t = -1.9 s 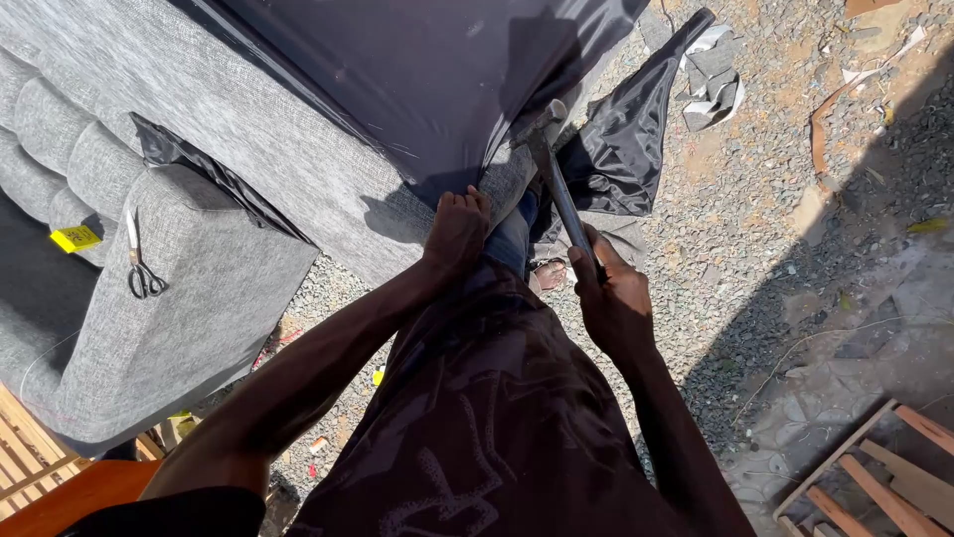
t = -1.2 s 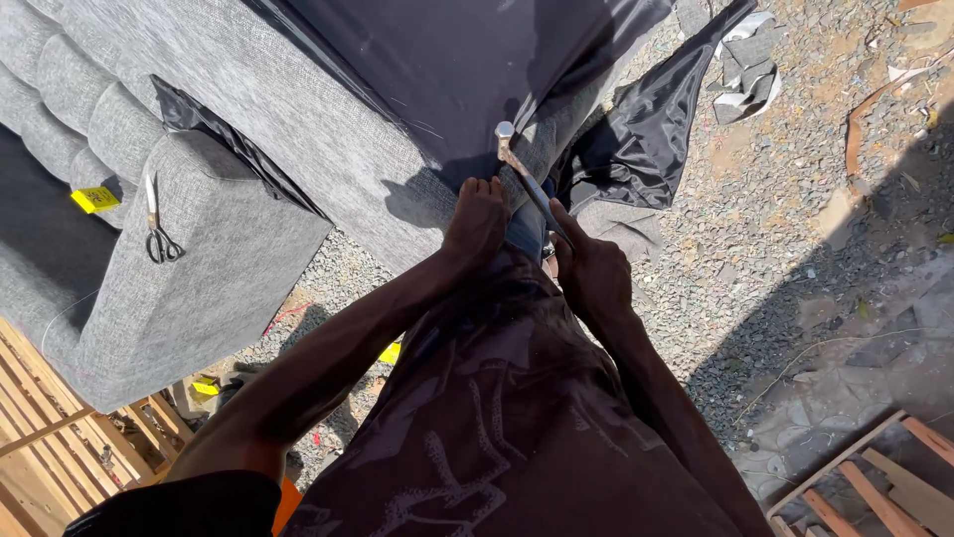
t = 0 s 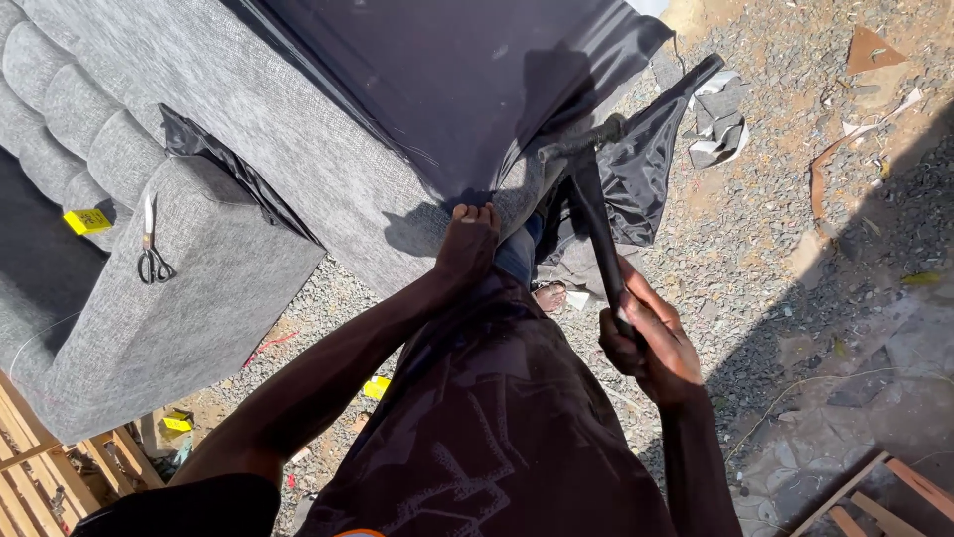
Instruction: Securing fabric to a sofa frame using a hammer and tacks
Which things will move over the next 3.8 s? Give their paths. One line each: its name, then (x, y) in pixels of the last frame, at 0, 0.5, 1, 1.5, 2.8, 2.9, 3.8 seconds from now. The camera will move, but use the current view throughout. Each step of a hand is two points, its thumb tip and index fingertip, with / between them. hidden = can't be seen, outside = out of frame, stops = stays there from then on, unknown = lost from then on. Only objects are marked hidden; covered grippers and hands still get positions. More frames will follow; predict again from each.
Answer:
metal hammer with bolt head: (595, 216) (633, 242) (866, 494) (529, 222) (535, 207) (555, 195) (647, 286)
black lining fabric sheet: (447, 72) (453, 75) (448, 76) (451, 82) (450, 80) (450, 82) (431, 40)
left hand: (488, 232)/(491, 206) (486, 226)/(485, 227) (481, 230)/(483, 229) (487, 232)/(485, 221) (490, 228)/(485, 227) (489, 228)/(484, 225) (488, 262)/(483, 265)
right hand: (627, 299)/(609, 248) (658, 351)/(641, 283) (751, 512)/(696, 493) (550, 271)/(544, 237) (555, 266)/(552, 233) (570, 260)/(573, 222) (646, 334)/(650, 324)

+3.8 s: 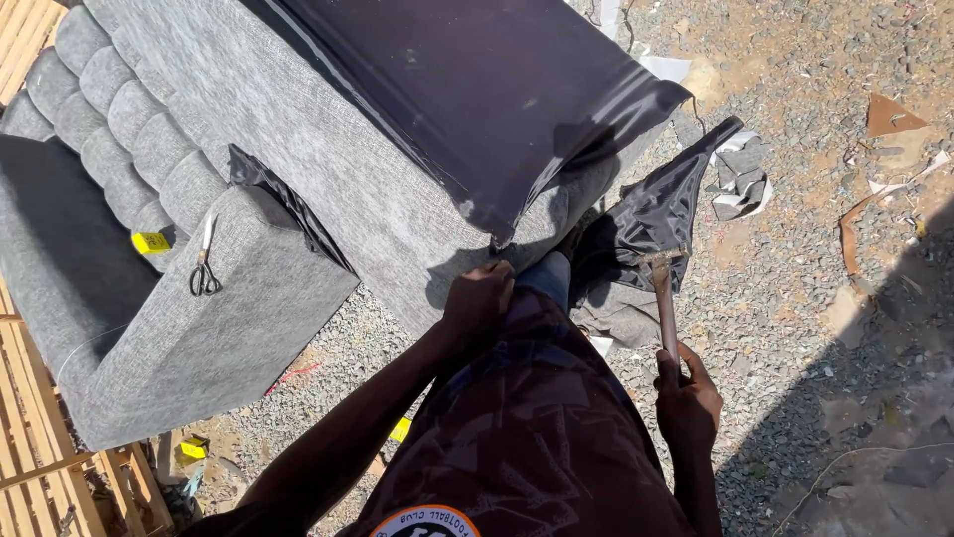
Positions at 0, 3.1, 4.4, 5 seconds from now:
metal hammer with bolt head: (665, 306) (682, 176) (804, 136) (699, 64)
black lining fabric sheet: (470, 82) hidden (533, 56) (525, 65)
right hand: (664, 351)/(669, 345) (677, 178)/(663, 188) (799, 132)/(767, 158) (705, 83)/(707, 68)

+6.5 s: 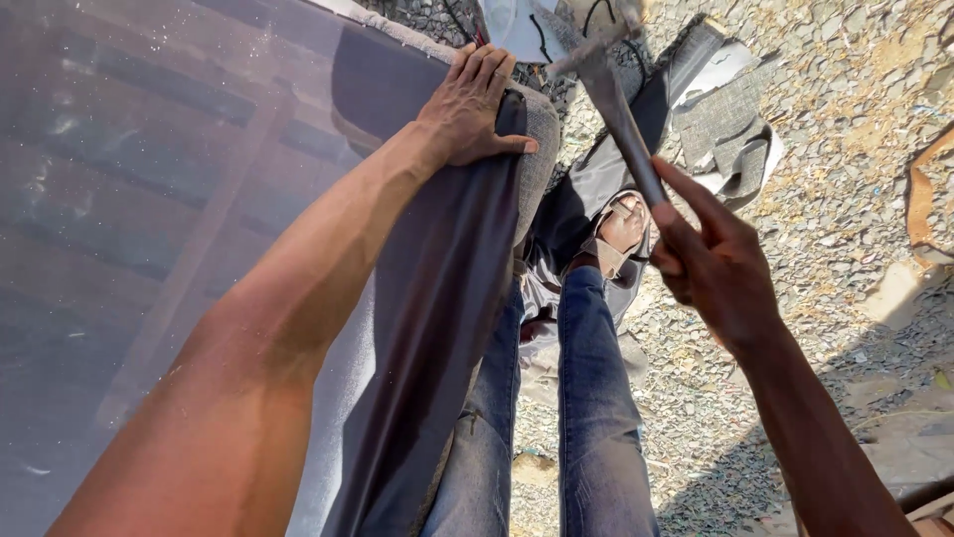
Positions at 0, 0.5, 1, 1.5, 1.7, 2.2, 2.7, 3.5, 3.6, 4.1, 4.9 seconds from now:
metal hammer with bolt head: (623, 127) (855, 401) (682, 240) (672, 254) (672, 254) (665, 258) (550, 213) (657, 157) (556, 191) (550, 214) (866, 504)
black lining fabric sheet: (194, 261) (183, 252) (165, 284) (157, 287) (177, 286) (165, 296) (168, 310) (152, 318) (147, 316) (137, 310) (100, 342)
left hand: (537, 151)/(517, 59) (531, 175)/(510, 105) (455, 204)/(469, 211) (511, 236)/(503, 221) (506, 213)/(477, 205) (460, 194)/(478, 208) (477, 211)/(485, 224) (482, 231)/(488, 208) (484, 231)/(491, 209) (481, 226)/(486, 207) (491, 218)/(486, 192)
right hand: (665, 218)/(653, 169) (836, 477)/(812, 485) (698, 337)/(696, 273) (690, 346)/(690, 284) (689, 349)/(689, 288) (682, 358)/(685, 294) (579, 281)/(579, 231) (635, 270)/(667, 223) (593, 280)/(595, 240) (580, 288)/(574, 247) (763, 510)/(689, 464)

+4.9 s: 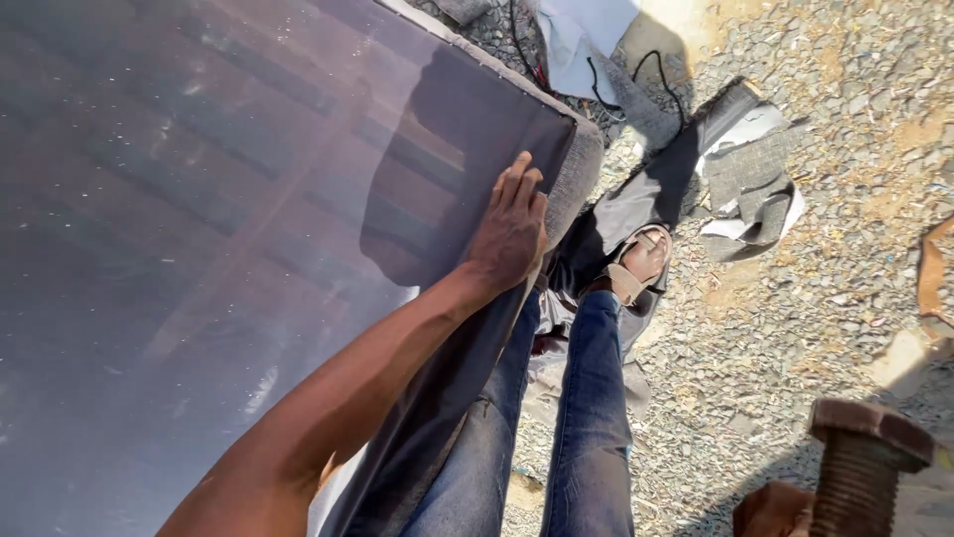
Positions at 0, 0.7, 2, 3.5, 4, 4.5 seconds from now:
metal hammer with bolt head: (860, 470) (620, 171) (631, 182) outside (644, 435) (502, 253)
black lining fabric sheet: (201, 268) (240, 256) (233, 259) (218, 464) (213, 452) (197, 418)
left hand: (542, 217)/(542, 192) (556, 234)/(566, 183) (564, 239)/(580, 201) (390, 403)/(399, 383) (413, 413)/(415, 403) (409, 411)/(413, 397)
right hand: (770, 473)/(708, 431) (635, 232)/(639, 190) (643, 252)/(650, 213) outside (628, 524)/outside (445, 283)/(476, 289)

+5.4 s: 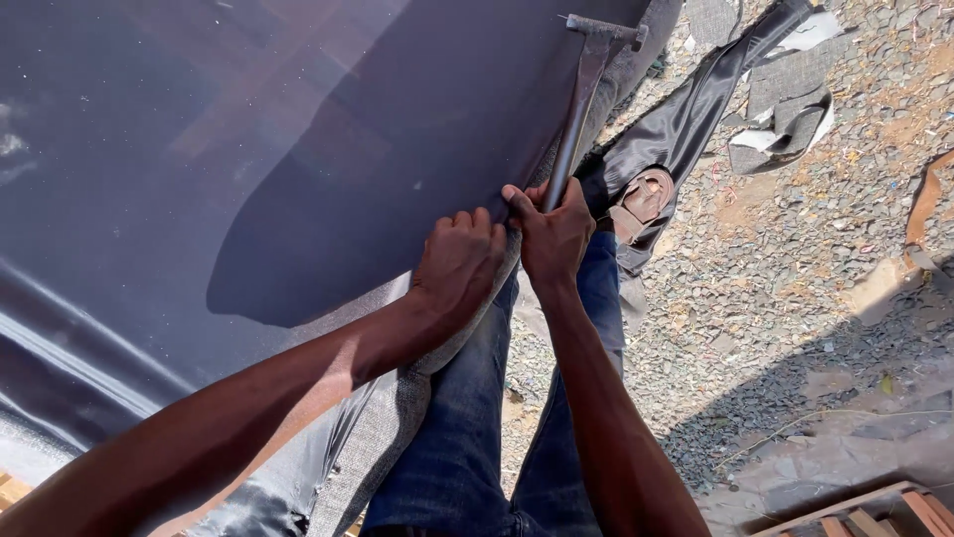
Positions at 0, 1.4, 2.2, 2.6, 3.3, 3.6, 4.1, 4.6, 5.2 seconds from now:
metal hammer with bolt head: (578, 107) (564, 250) (591, 212) (642, 207) (629, 268) (794, 447) (709, 261) (592, 198) (692, 145)
black lining fabric sheet: (224, 186) (267, 219) (248, 228) (249, 225) (244, 197) (250, 184) (241, 193) (249, 191) (239, 197)
left hand: (481, 248)/(483, 239) (488, 243)/(478, 248) (493, 236)/(477, 247) (484, 243)/(481, 247) (509, 239)/(502, 228) (538, 190)/(531, 158) (547, 172)/(534, 192) (531, 223)/(531, 179) (525, 231)/(534, 195)
right hand: (506, 184)/(537, 198) (596, 321)/(591, 289) (622, 315)/(624, 276) (644, 321)/(624, 278) (674, 342)/(621, 339) (760, 513)/(731, 502) (743, 373)/(682, 336) (612, 260)/(614, 215) (693, 244)/(731, 183)

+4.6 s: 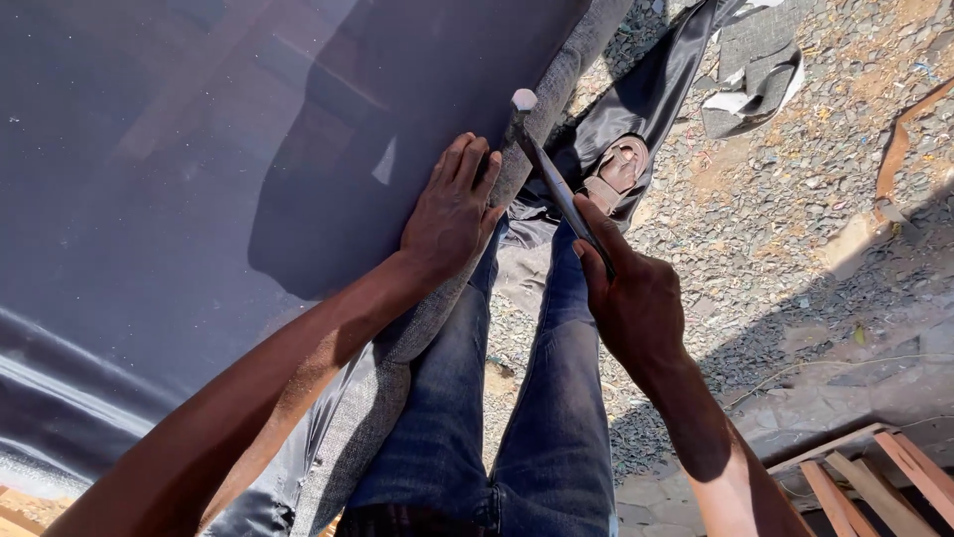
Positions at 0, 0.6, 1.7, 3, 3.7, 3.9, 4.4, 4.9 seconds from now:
metal hammer with bolt head: (555, 182) (646, 126) (811, 385) (593, 222) (711, 236) (687, 229) (624, 132) (608, 102)
black lining fabric sheet: (201, 194) (193, 200) (207, 183) (205, 186) (212, 174) (209, 169) (201, 160) (205, 169)
left hand: (501, 207)/(498, 161) (496, 215)/(503, 178) (490, 230)/(489, 183) (498, 219)/(488, 164) (517, 104)/(519, 109) (515, 105)/(521, 100) (522, 134)/(524, 100) (530, 160)/(536, 124)
right hand: (578, 245)/(578, 198) (651, 228)/(686, 164) (762, 445)/(714, 427) (608, 284)/(616, 237) (749, 359)/(719, 306) (697, 295)/(705, 249) (630, 207)/(643, 155) (616, 182)/(617, 125)

